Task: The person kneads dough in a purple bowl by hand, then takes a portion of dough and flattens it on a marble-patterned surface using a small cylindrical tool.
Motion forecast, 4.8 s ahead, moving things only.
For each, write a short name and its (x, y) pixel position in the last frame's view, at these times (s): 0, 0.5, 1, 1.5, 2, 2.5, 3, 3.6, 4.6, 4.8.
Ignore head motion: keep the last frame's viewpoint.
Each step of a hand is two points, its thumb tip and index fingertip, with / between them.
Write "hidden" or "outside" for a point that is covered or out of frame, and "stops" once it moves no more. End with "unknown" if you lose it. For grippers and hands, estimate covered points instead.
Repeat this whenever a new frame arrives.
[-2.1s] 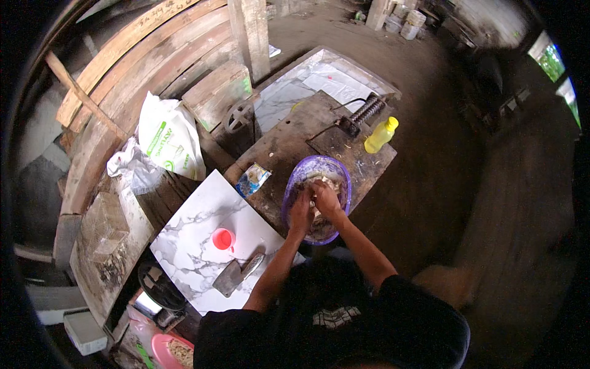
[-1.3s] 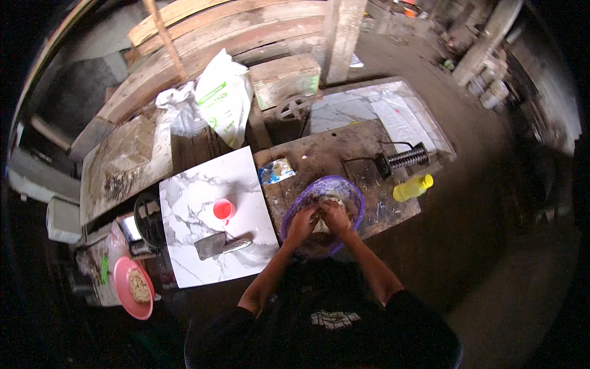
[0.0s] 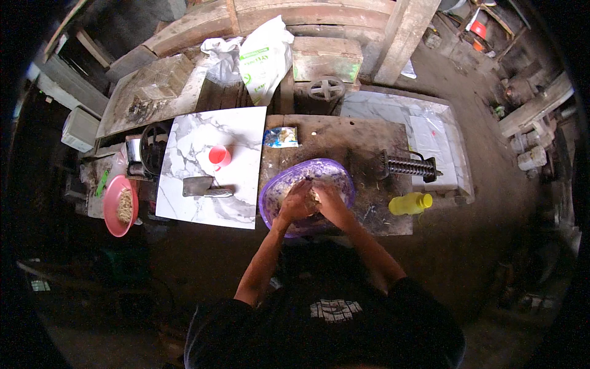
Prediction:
small dough portion: hidden (321, 194) (310, 177) (243, 201) hidden hidden hidden (203, 190) (220, 176) (217, 183)
left hand: (315, 206)/(311, 187) (316, 202)/(313, 185) (297, 174)/(295, 160) (247, 193)/(247, 191) (195, 196)/(201, 178) (184, 183)/(183, 160) (186, 174)/(202, 159) (182, 179)/(201, 178) (209, 175)/(224, 167) (205, 176)/(215, 171)
right hand: (317, 203)/(314, 190) (322, 200)/(322, 195) (310, 186)/(305, 167) (263, 198)/(256, 177) (208, 191)/(199, 176) (187, 203)/(181, 168) (169, 195)/(167, 148) (199, 195)/(192, 179) (221, 173)/(217, 169) (220, 190)/(213, 172)

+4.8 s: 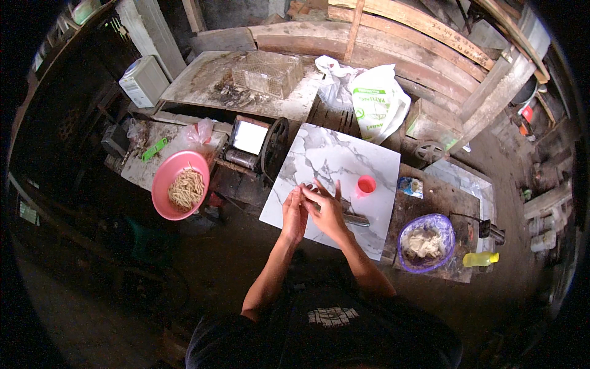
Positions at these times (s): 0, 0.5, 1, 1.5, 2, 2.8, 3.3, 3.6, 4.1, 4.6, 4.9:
small dough portion: (305, 200) (297, 213) (321, 223) (344, 232) (363, 240) (391, 237) (408, 235) (391, 219) (322, 222) (300, 222) (311, 210)
large dough lump: (424, 244) (424, 244) (424, 244) (424, 244) (424, 246) (402, 239) (400, 239) (424, 243) stops
left hand: (296, 190)/(306, 188) (285, 195)/(292, 215) (290, 214)/(301, 226) (303, 215)/(302, 230) (373, 250)/(372, 238) (374, 243)/(373, 231) (376, 241)/(375, 226) (372, 214)/(372, 207) (320, 211)/(326, 209) (269, 221)/(288, 202) (288, 214)/(295, 199)
right hand: (306, 209)/(305, 188) (304, 218)/(303, 206) (327, 239)/(336, 218) (333, 238)/(333, 230) (398, 253)/(404, 246) (377, 236)/(378, 235) (402, 237)/(403, 230) (389, 226)/(398, 210) (349, 235)/(360, 213) (303, 222)/(300, 218) (312, 196)/(310, 215)

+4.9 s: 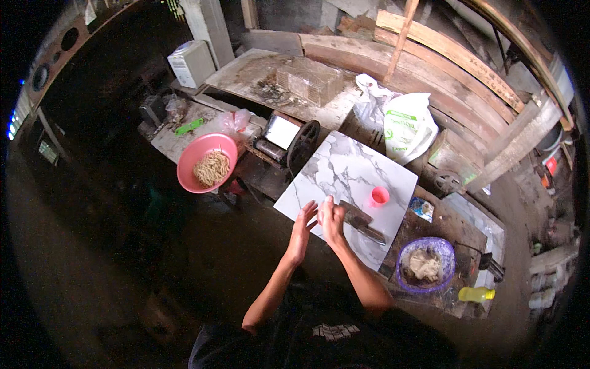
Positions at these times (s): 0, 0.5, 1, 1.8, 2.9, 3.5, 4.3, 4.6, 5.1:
small dough portion: (324, 215) (308, 213) hidden hidden (336, 186) (362, 198) (323, 201) (339, 187) (353, 194)
left hand: (301, 213)/(312, 203) (295, 192)/(304, 213) (315, 195)/(321, 170) (338, 181)/(338, 162) (315, 168)/(344, 172) (315, 178)/(333, 175) (314, 177)/(321, 199) (318, 184)/(325, 169) (346, 193)/(353, 182)
right hand: (329, 202)/(322, 220) (336, 196)/(333, 180) (310, 208)/(319, 171) (350, 192)/(365, 163) (331, 197)/(340, 175) (365, 182)/(355, 202) (349, 193)/(346, 184) (331, 191)/(341, 169) (372, 179)/(354, 189)

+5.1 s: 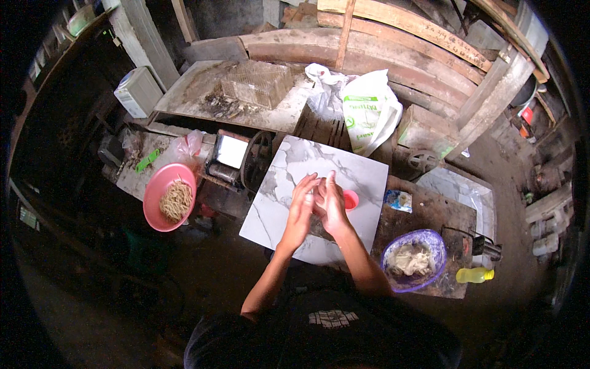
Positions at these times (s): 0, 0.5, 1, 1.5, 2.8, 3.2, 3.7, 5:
small dough portion: (322, 196) (289, 197) (301, 225) hidden hidden (300, 217) (286, 215) (290, 223)
left hand: (314, 200)/(318, 185) (279, 183)/(290, 195) (286, 211)/(294, 191) (283, 220)/(284, 216) (276, 227)/(278, 219) (299, 219)/(303, 215) (290, 215)/(286, 207) (274, 205)/(278, 202)
right hand: (339, 177)/(322, 191) (331, 189)/(323, 177) (292, 221)/(294, 196) (297, 219)/(294, 198) (297, 202)/(312, 186) (312, 193)/(317, 186) (317, 210)/(322, 199) (295, 229)/(299, 219)

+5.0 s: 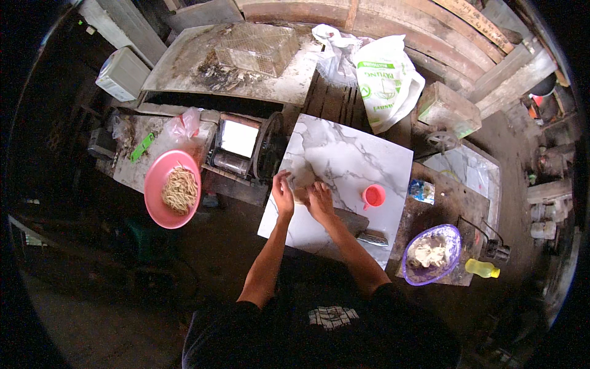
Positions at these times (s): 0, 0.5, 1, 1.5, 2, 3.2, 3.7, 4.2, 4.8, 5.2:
small dough portion: (301, 195) (314, 171) (316, 168) (321, 162) (324, 164) (328, 159) (323, 160) (326, 161) stops
left hand: (285, 179)/(288, 174) (305, 167)/(308, 173) (309, 158)/(318, 165) (309, 147)/(317, 162) (319, 152)/(320, 168) (316, 149)/(325, 161) (310, 147)/(319, 156) (322, 154)/(328, 156) (313, 148)/(323, 158) (312, 146)/(319, 141)
right hand: (306, 200)/(310, 190) (317, 178)/(318, 177) (325, 162)/(325, 166) (336, 156)/(331, 162) (333, 153)/(334, 157) (347, 151)/(344, 153) (335, 153)/(334, 156) (341, 155)/(337, 157) (346, 157)/(339, 159) (344, 156)/(342, 154)

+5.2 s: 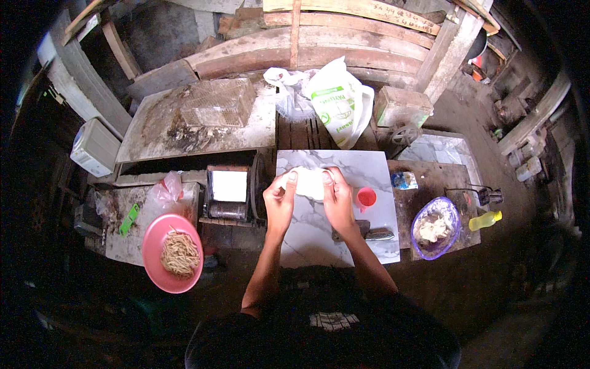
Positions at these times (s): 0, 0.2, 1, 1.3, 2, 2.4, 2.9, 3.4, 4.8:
small dough portion: (310, 184) (309, 181) (311, 183) (312, 179) (314, 211) (315, 211) (316, 212) (316, 213) (306, 210)
left hand: (294, 178)/(298, 173) (302, 183)/(308, 181) (295, 179)/(302, 180) (302, 184)/(305, 180) (282, 216)/(287, 214) (288, 238)/(292, 237) (287, 239)/(290, 237) (292, 230)/(294, 227) (296, 202)/(302, 211)
right hand: (324, 178)/(322, 178) (322, 174)/(319, 177) (328, 176)/(324, 176) (325, 179)/(322, 175) (320, 232)/(316, 226) (303, 215)/(305, 199) (297, 241)/(302, 219) (323, 199)/(326, 190) (312, 205)/(314, 208)

